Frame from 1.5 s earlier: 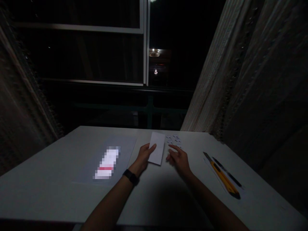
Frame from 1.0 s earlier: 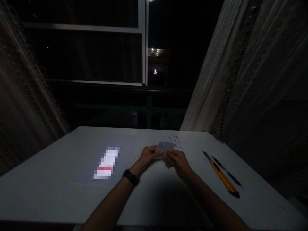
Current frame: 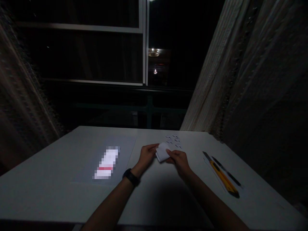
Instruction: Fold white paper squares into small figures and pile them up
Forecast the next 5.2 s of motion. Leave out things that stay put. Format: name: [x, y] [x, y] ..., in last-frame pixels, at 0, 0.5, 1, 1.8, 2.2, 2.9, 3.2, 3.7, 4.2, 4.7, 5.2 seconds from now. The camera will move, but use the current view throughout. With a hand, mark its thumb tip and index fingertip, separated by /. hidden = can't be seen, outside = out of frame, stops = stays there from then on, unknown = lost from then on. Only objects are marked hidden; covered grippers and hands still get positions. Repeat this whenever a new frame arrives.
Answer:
white folded paper: [163, 153] [164, 154] [166, 157] [166, 160] [166, 160] [165, 158] [168, 158] stops
left hand: [159, 148]/[160, 145] [161, 150]/[162, 146] [165, 153]/[163, 148] [163, 153]/[163, 150] [164, 153]/[164, 151] [162, 151]/[162, 149] [164, 153]/[164, 151] [166, 155]/[166, 151] [166, 157]/[166, 154] [165, 155]/[166, 155] [164, 152]/[166, 152]
right hand: [168, 150]/[168, 156] [168, 152]/[170, 147] [167, 152]/[168, 150] [166, 154]/[166, 151] [167, 153]/[166, 151] [168, 152]/[168, 151] [170, 150]/[170, 150] stops

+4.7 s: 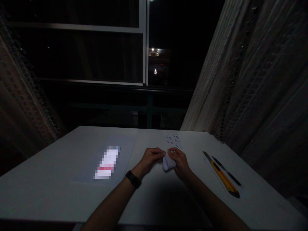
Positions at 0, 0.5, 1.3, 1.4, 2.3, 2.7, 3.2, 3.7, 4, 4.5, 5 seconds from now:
left hand: [165, 155]/[166, 155] [164, 152]/[166, 152] [165, 152]/[165, 151] [165, 153]/[164, 151] [163, 157]/[164, 153] [163, 157]/[164, 156] [163, 153]/[164, 153] [164, 153]/[163, 151] [164, 154]/[164, 153] [163, 152]/[162, 150] [163, 150]/[162, 148]

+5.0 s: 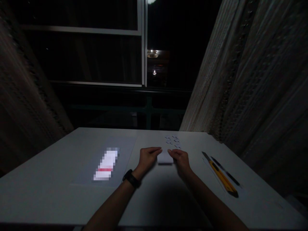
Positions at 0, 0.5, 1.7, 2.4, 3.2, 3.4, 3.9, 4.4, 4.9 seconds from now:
left hand: [162, 150]/[161, 149] [163, 152]/[163, 150] [164, 154]/[164, 153] [165, 156]/[166, 153] [157, 149]/[157, 146] [157, 148]/[157, 146] [158, 148]/[158, 146] [162, 151]/[162, 148] [160, 149]/[160, 146]

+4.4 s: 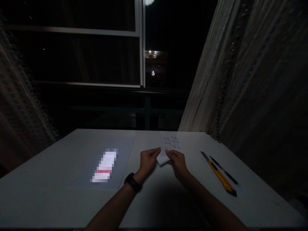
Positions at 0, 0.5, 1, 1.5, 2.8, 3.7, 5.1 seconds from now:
white folded paper: [163, 156] [163, 155] [161, 154] [162, 153] [161, 152] [162, 152] [156, 162]
right hand: [167, 151]/[166, 154] [166, 152]/[165, 154] [163, 154]/[161, 155] [160, 157]/[159, 157] [168, 149]/[164, 151] [165, 151]/[162, 155] [159, 162]/[163, 168]

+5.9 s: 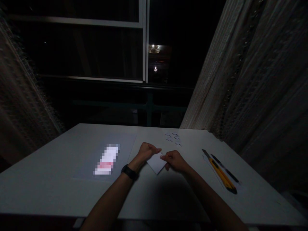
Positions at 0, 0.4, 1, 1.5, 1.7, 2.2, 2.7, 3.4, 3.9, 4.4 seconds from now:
white folded paper: [157, 162] [157, 158] [166, 161] [167, 163] [169, 162] [175, 156] [169, 157] [162, 161] [162, 155] [166, 160]
left hand: [162, 149]/[158, 154] [160, 146]/[157, 151] [165, 154]/[163, 155] [165, 155]/[164, 156] [165, 155]/[164, 157] [161, 153]/[161, 154] [165, 150]/[164, 156] [162, 149]/[159, 155] [161, 147]/[161, 150] [165, 154]/[163, 157]
right hand: [161, 157]/[166, 164] [165, 151]/[169, 160] [165, 152]/[169, 154] [166, 151]/[168, 155] [167, 150]/[170, 155] [174, 145]/[176, 151] [169, 148]/[171, 152] [170, 155]/[170, 160] [167, 149]/[167, 153] [166, 151]/[167, 152]

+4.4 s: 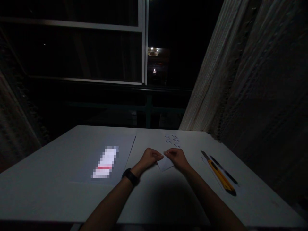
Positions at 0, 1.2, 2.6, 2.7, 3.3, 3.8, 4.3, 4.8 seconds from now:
white folded paper: [165, 162] [168, 163] [160, 149] [160, 149] [161, 152] [160, 151] [162, 153] [163, 152]
left hand: [164, 156]/[162, 159] [164, 156]/[163, 160] [161, 151]/[158, 147] [160, 151]/[157, 147] [161, 152]/[157, 144] [157, 144]/[159, 143] [157, 146]/[156, 146] [160, 147]/[158, 155]
right hand: [165, 153]/[165, 154] [167, 152]/[168, 155] [165, 150]/[166, 156] [165, 150]/[167, 157] [162, 163]/[163, 149] [164, 156]/[166, 152] [168, 150]/[164, 148] [169, 147]/[167, 147]

